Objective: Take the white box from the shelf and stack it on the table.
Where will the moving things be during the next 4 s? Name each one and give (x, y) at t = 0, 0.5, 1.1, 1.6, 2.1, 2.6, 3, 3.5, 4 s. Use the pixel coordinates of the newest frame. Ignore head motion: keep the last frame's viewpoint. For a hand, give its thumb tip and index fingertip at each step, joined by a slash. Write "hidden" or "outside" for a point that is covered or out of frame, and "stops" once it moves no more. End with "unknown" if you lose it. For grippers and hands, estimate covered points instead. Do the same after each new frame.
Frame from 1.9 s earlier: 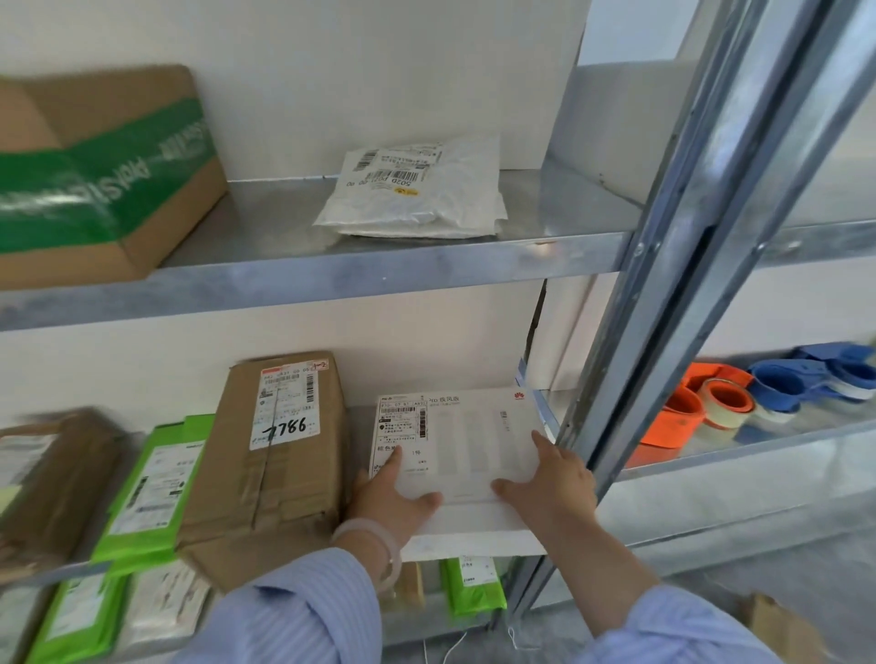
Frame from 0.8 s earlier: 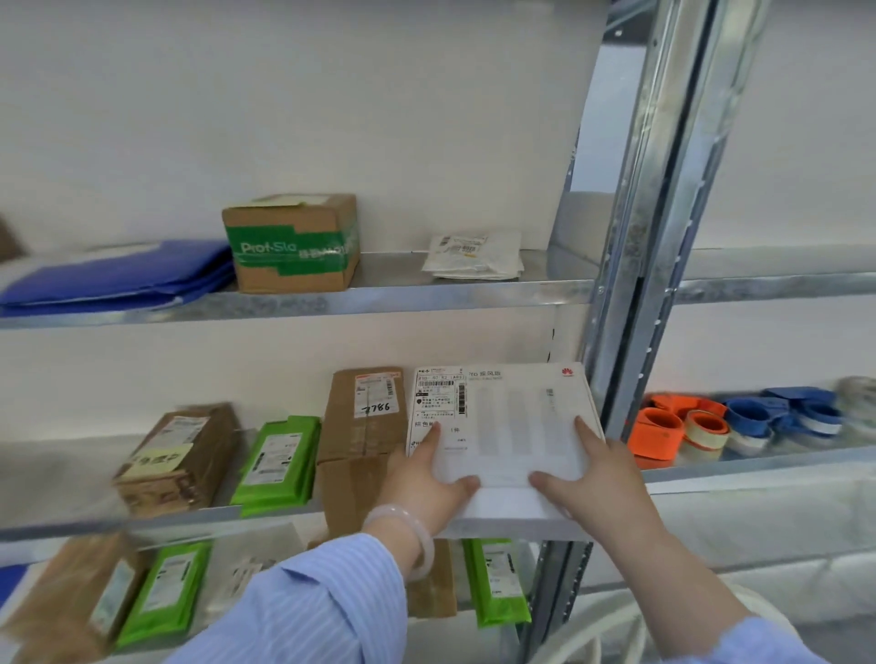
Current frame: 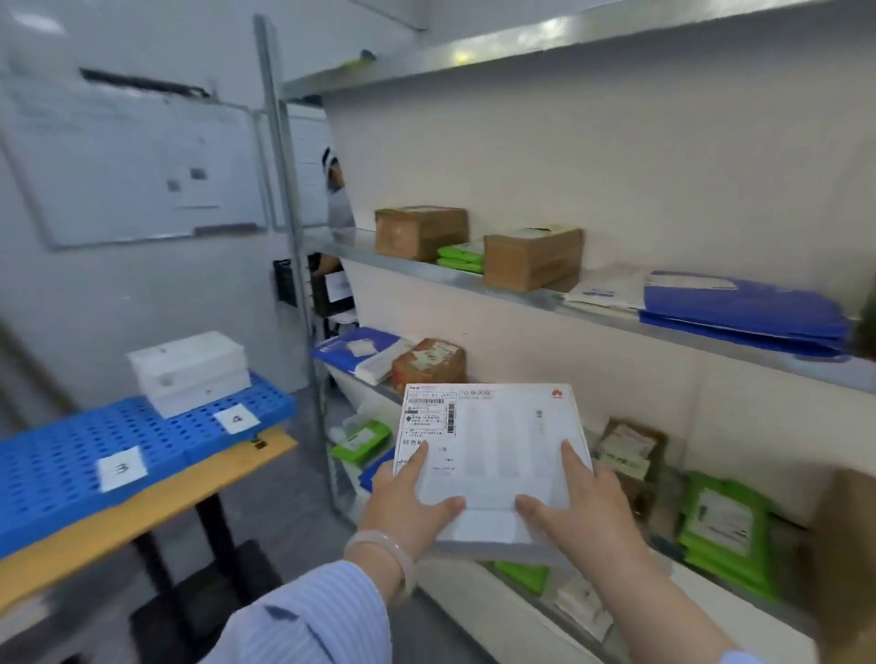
white box: (493, 460) (306, 413) (223, 365) (187, 344) (179, 355) (184, 365) (214, 349) stops
left hand: (459, 490)/(419, 436) (278, 422)/(232, 399) (190, 356)/(153, 340) (157, 331)/(128, 319) (163, 337)/(133, 332) (165, 344)/(138, 341) (186, 311)/(168, 292) (268, 282)/(265, 252) (360, 260)/(363, 230)
right hand: (519, 488)/(572, 437) (323, 402)/(353, 357) (228, 340)/(247, 320) (200, 309)/(216, 298) (202, 318)/(210, 314) (202, 327)/(212, 318) (201, 310)/(212, 289) (259, 287)/(277, 255) (350, 258)/(360, 224)

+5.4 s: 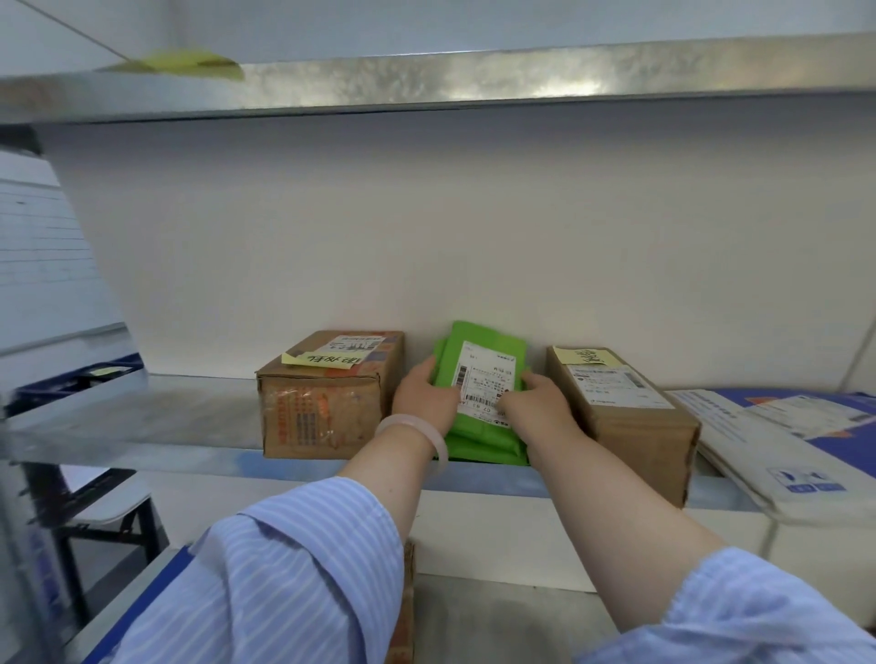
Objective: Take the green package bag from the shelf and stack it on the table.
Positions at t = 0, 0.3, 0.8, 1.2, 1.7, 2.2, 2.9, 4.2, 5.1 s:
green package bags: (480, 390) (485, 359) (472, 330) (374, 342) outside hidden hidden hidden hidden
left hand: (452, 393)/(461, 362) (460, 391)/(429, 331) (450, 373)/(429, 306) (335, 399)/(302, 319) unknown
right hand: (502, 409)/(493, 378) (505, 392)/(511, 342) (494, 359)/(511, 301) (383, 383)/(394, 311) unknown

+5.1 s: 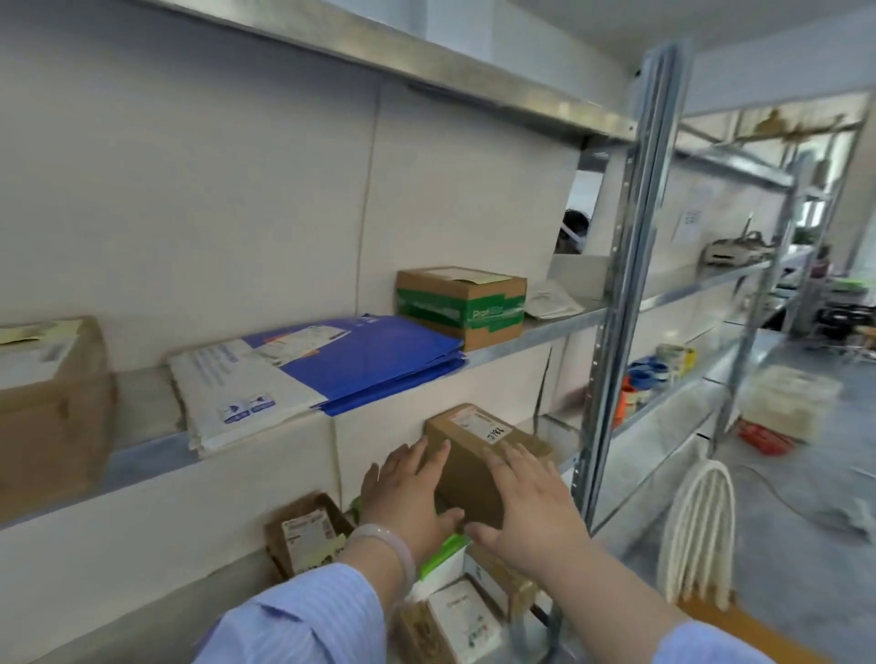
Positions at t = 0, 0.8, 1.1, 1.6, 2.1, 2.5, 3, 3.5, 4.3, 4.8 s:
green package bags: (443, 555) (443, 555) (443, 555) (404, 531) (421, 526) (412, 545) outside hidden hidden hidden
left hand: (462, 501)/(446, 432) (486, 514)/(455, 477) (444, 528)/(417, 498) (412, 535)/(392, 527) (430, 531)/(394, 515) (433, 558)/(381, 540) outside unknown
right hand: (464, 517)/(485, 437) (501, 504)/(484, 464) (459, 514)/(445, 488) (421, 525)/(420, 518) (446, 519)/(441, 508) (452, 532)/(448, 518) outside unknown

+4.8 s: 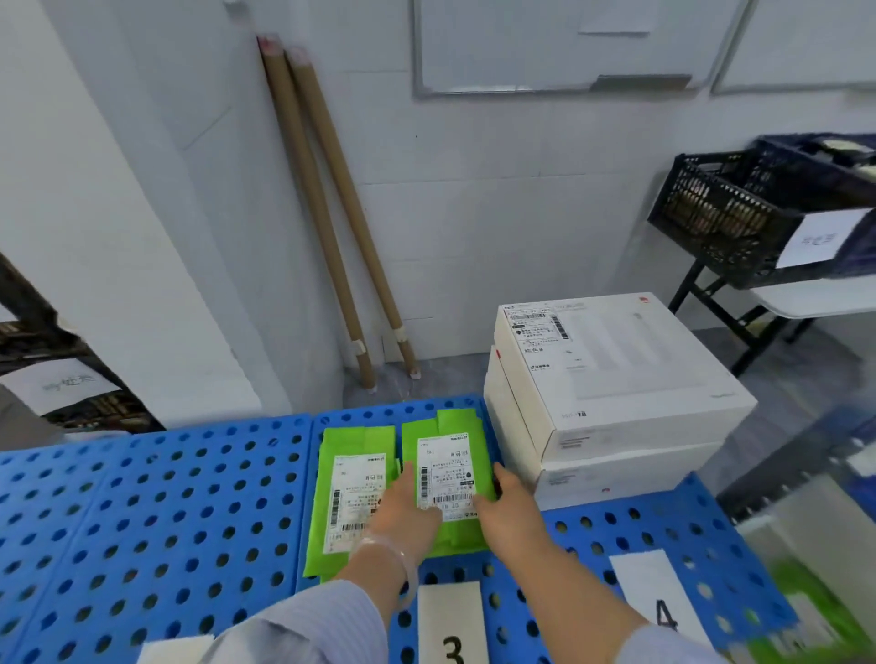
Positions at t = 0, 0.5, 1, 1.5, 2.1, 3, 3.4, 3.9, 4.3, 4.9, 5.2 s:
green package bags: (808, 623) (808, 623) (808, 623) (808, 623) (807, 638) outside outside outside outside (335, 494) (338, 486)
left hand: (435, 507)/(409, 452) (534, 581)/(527, 506) outside outside (786, 622)/(776, 585) (819, 653)/(805, 608) outside outside outside (324, 519)/(305, 462) (338, 508)/(313, 455)
right hand: (482, 496)/(474, 469) (549, 597)/(584, 535) outside outside (819, 663)/(818, 655) outside outside outside outside (374, 507)/(394, 472) (376, 498)/(394, 464)

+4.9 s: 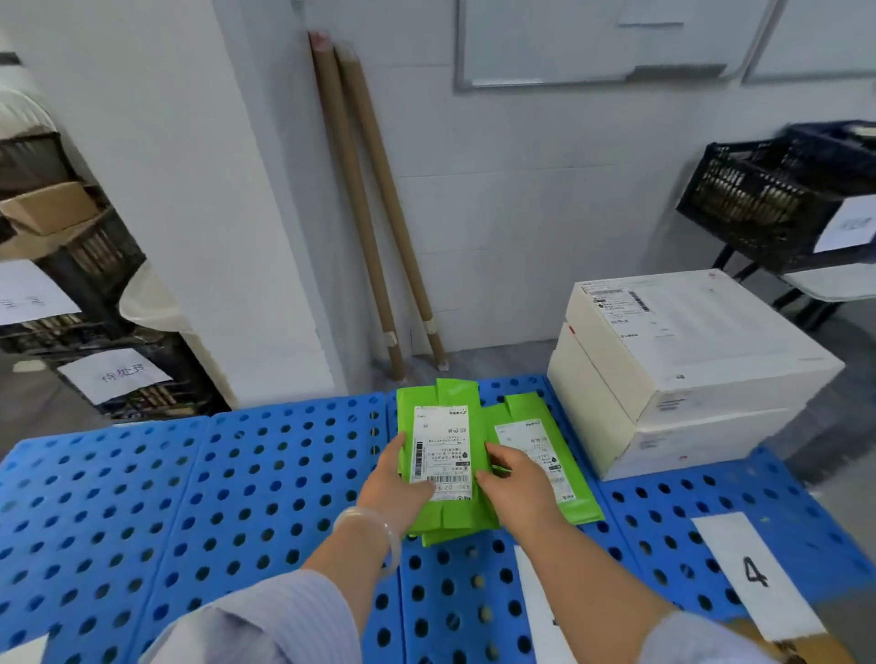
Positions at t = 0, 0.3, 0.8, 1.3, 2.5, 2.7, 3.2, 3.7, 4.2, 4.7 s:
left hand: (429, 482)/(400, 431) (435, 474)/(402, 426) (650, 532)/(649, 445) outside unknown
right hand: (476, 470)/(487, 440) (471, 464)/(480, 434) (668, 572)/(712, 500) outside unknown

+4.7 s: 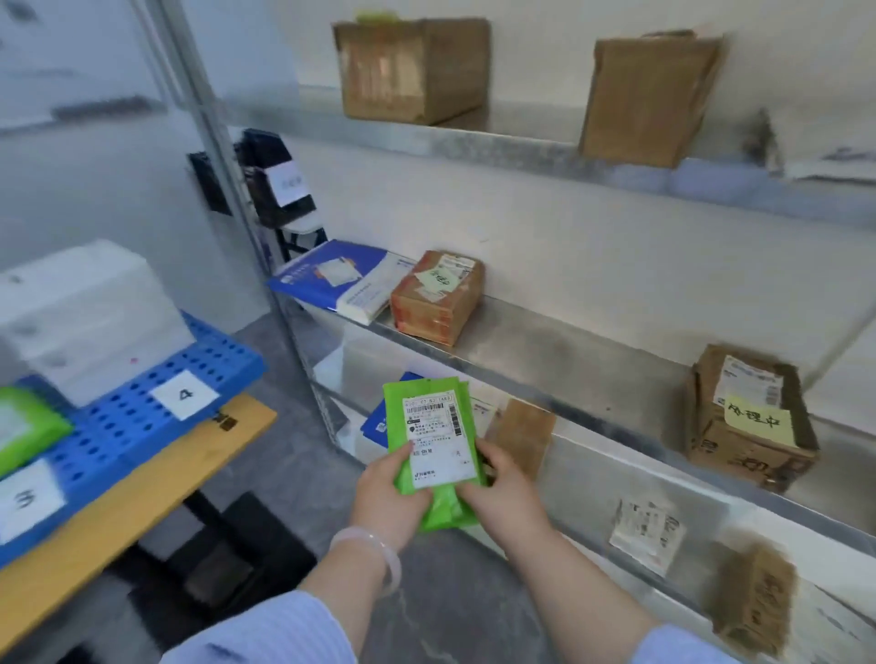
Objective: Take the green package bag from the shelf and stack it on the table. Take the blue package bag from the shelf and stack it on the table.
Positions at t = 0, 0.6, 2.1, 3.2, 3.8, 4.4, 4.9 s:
green package bags: (434, 449) outside outside hidden hidden hidden hidden
blue and white package bags: (824, 144) (824, 144) (824, 144) (824, 144) (824, 144) outside outside
left hand: (429, 496)/(416, 442) outside outside (394, 117)/(393, 45) (628, 7)/outside outside (848, 127)/(799, 124)
right hand: (455, 488)/(463, 438) outside/(19, 443) outside (379, 140)/(417, 46) (620, 12)/outside outside outside

